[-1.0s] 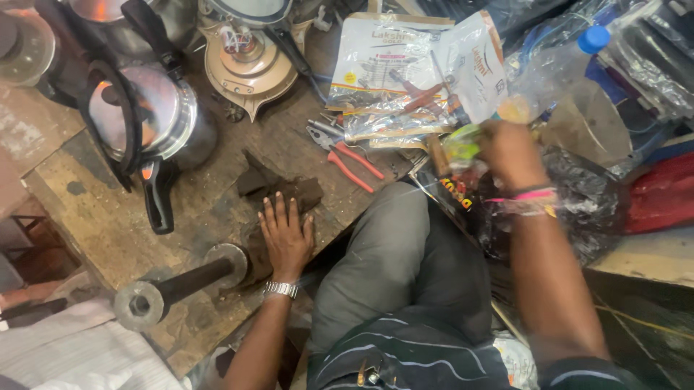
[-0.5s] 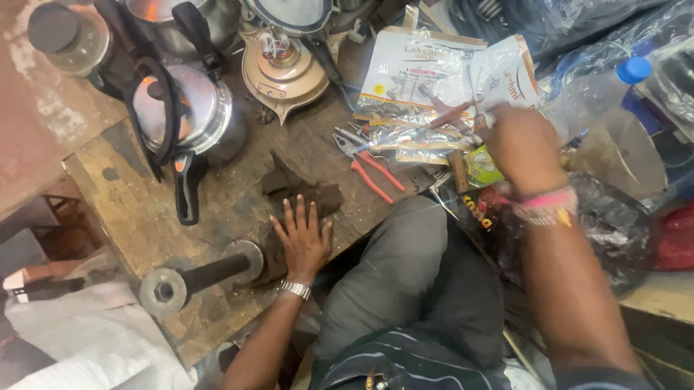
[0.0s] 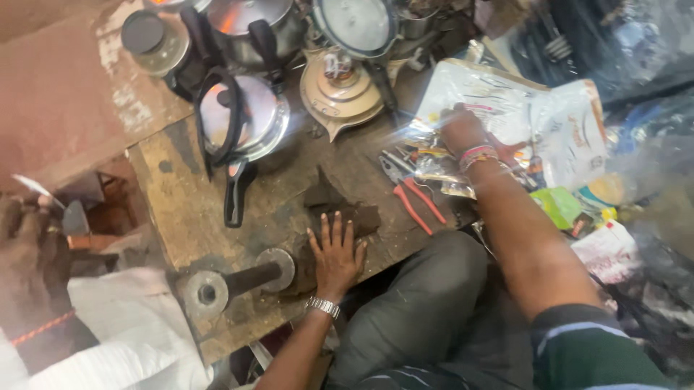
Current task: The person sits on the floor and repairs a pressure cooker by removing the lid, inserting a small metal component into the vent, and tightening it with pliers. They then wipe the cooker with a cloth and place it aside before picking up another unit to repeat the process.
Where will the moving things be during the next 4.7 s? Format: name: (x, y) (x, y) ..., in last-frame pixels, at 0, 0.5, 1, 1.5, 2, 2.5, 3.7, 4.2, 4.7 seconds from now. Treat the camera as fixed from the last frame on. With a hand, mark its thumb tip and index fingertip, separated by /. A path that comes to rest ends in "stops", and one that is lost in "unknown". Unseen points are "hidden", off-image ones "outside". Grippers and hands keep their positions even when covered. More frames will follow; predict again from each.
small metal cooker part: hidden hidden hidden hidden hidden (356, 163) (314, 133) stops
right hand: (447, 125)/(448, 121) (319, 159)/(320, 153) (417, 224)/(409, 214) (470, 226)/(474, 225) (442, 201)/(447, 205) (360, 171)/(372, 176) (438, 221)/(443, 221) (447, 218)/(446, 214) (454, 215)/(454, 213)

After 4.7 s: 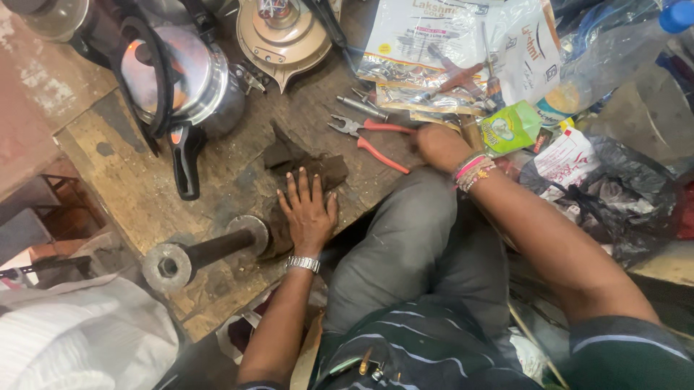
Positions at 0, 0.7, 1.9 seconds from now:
right hand: (417, 151)/(417, 149) (404, 153)/(404, 146) (545, 10)/(550, 1)

